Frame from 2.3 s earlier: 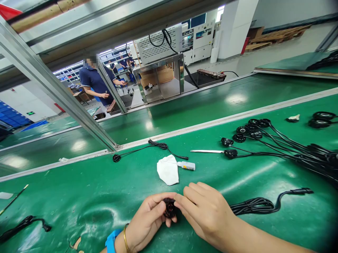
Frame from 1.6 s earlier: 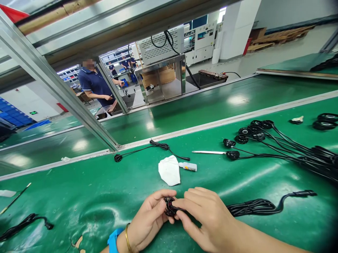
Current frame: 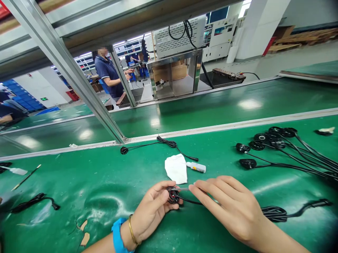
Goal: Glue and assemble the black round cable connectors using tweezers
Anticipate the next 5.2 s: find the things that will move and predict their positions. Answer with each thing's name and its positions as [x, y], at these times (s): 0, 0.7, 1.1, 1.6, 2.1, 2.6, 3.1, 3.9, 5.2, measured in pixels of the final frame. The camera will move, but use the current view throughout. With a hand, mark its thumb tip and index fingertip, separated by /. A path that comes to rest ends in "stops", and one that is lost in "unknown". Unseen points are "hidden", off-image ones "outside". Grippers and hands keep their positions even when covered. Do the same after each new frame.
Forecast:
long metal tweezers: [190, 189] [189, 194] [191, 191] [189, 194] [215, 155] [228, 167] stops
left hand: [170, 191]/[176, 184] [171, 192]/[177, 185] [169, 191]/[176, 185] [170, 192]/[177, 186] [171, 193]/[176, 183] [172, 196]/[174, 181] [175, 198]/[174, 181] [177, 197]/[177, 186] [178, 202]/[177, 192]
right hand: [209, 198]/[193, 188] [207, 204]/[191, 195] [209, 202]/[192, 191] [207, 205]/[191, 194] [223, 162]/[216, 157] [187, 197]/[183, 191] [188, 200]/[184, 200] [185, 202]/[183, 205] [185, 203]/[185, 211]

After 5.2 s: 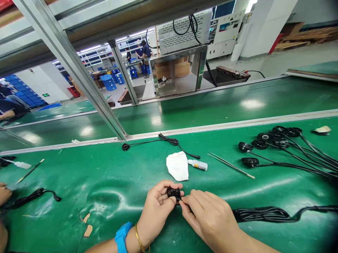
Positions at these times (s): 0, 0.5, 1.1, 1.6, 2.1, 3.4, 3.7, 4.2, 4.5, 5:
left hand: [179, 198]/[178, 189] [181, 196]/[179, 190] [179, 195]/[181, 182] [176, 193]/[178, 179] [175, 192]/[178, 180] [183, 196]/[181, 184] [183, 199]/[181, 184] stops
right hand: [186, 199]/[186, 206] [184, 201]/[187, 211] [184, 199]/[184, 203] [185, 196]/[186, 199] [188, 195]/[187, 201] [187, 201]/[190, 215] [186, 204]/[187, 214] [188, 198]/[187, 206] [188, 197]/[187, 206] [188, 197]/[187, 202]

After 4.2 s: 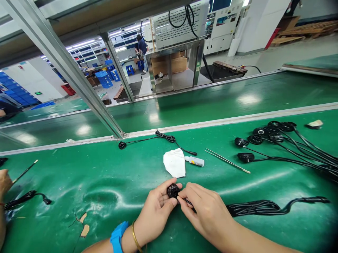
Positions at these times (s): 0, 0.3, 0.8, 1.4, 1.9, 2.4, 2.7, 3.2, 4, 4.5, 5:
black round connector with bundled cable: [173, 191] [174, 191] [173, 191] [172, 192] [173, 192] [172, 197] [174, 195] [173, 193] [170, 193] [167, 188] [167, 188]
small white glue bottle: [195, 161] [195, 161] [195, 161] [195, 161] [195, 161] [195, 161] [195, 161] [194, 159] [200, 158] [213, 159] [212, 183]
left hand: [182, 199]/[179, 179] [180, 197]/[179, 179] [180, 197]/[178, 179] [180, 199]/[177, 180] [177, 197]/[177, 181] [179, 206]/[175, 191] [179, 203]/[176, 188] [177, 196]/[173, 184] [177, 198]/[172, 187] [173, 189]/[170, 182] [173, 190]/[170, 181]
right hand: [184, 195]/[183, 203] [184, 194]/[183, 203] [184, 194]/[183, 199] [184, 194]/[184, 200] [183, 194]/[182, 196] [179, 203]/[182, 205] [180, 203]/[185, 202] [192, 162]/[191, 158] [194, 161]/[194, 154] [207, 158]/[203, 159] [204, 182]/[202, 179]

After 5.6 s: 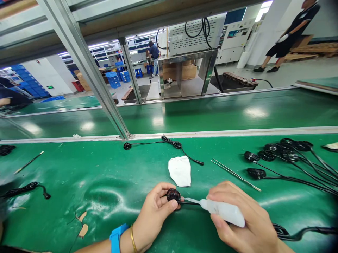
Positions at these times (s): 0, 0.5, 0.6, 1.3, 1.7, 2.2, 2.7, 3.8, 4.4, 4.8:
black round connector with bundled cable: [173, 196] [173, 197] [174, 197] [174, 197] [174, 197] [174, 197] [175, 200] [175, 200] [174, 202] [173, 205]
small white glue bottle: [224, 212] [225, 220] [226, 222] [226, 229] [225, 231] [225, 230] [220, 169] [202, 174] stops
left hand: [180, 200]/[176, 190] [181, 201]/[176, 190] [181, 201]/[176, 190] [181, 202]/[176, 191] [181, 202]/[176, 191] [182, 202]/[177, 190] [182, 202]/[178, 194] [182, 204]/[179, 192] [181, 210]/[180, 198] [175, 216]/[179, 200]
right hand: [214, 207]/[209, 201] [214, 215]/[208, 206] [215, 216]/[209, 207] [216, 221]/[209, 212] [215, 223]/[208, 214] [215, 222]/[208, 213] [213, 169]/[214, 164] [191, 205]/[185, 208] [189, 209]/[186, 212] [188, 211]/[189, 216]

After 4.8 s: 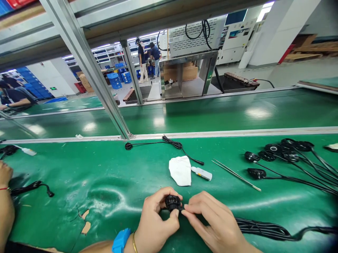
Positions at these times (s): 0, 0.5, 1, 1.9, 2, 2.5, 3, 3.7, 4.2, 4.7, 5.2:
black round connector with bundled cable: [173, 203] [177, 208] [172, 191] [171, 197] [171, 197] [167, 199] [172, 201] [170, 200] [173, 202] [173, 203] [169, 201]
long metal tweezers: [236, 175] [236, 175] [236, 175] [197, 203] [197, 202] [175, 207] [198, 194] [188, 207] [195, 202] [197, 205] [184, 214]
left hand: [175, 214]/[180, 199] [178, 213]/[183, 202] [179, 196]/[175, 186] [178, 205]/[178, 198] [178, 206]/[179, 200] [177, 211]/[179, 208] [178, 210]/[182, 201] [179, 212]/[184, 206] [178, 211]/[183, 204] [179, 214]/[182, 209] [178, 213]/[181, 206]
right hand: [188, 209]/[188, 214] [192, 209]/[194, 215] [209, 180]/[207, 179] [190, 199]/[185, 200] [189, 197]/[185, 198] [179, 203]/[176, 214] [195, 197]/[189, 198] [189, 209]/[179, 215] [193, 203]/[185, 201] [192, 207]/[183, 203] [185, 211]/[176, 210]

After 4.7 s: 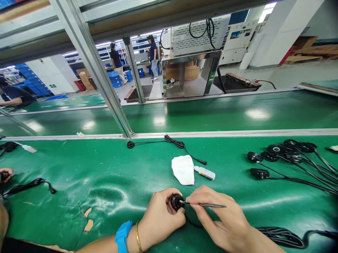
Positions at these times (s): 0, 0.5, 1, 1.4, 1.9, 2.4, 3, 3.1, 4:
black round connector with bundled cable: [177, 202] [172, 200] [171, 195] [174, 189] [176, 194] stops
long metal tweezers: [203, 204] [191, 213] [226, 158] [236, 165] stops
left hand: [183, 213]/[186, 208] [182, 212]/[185, 205] [182, 202]/[179, 190] [180, 191]/[178, 180] [175, 199]/[175, 193] [179, 200]/[186, 193] [181, 198]/[184, 189] stops
right hand: [197, 206]/[189, 202] [190, 210]/[181, 209] [223, 154]/[222, 159] [190, 197]/[185, 198] [189, 204]/[186, 205] [187, 203]/[186, 208] [188, 199]/[187, 203] stops

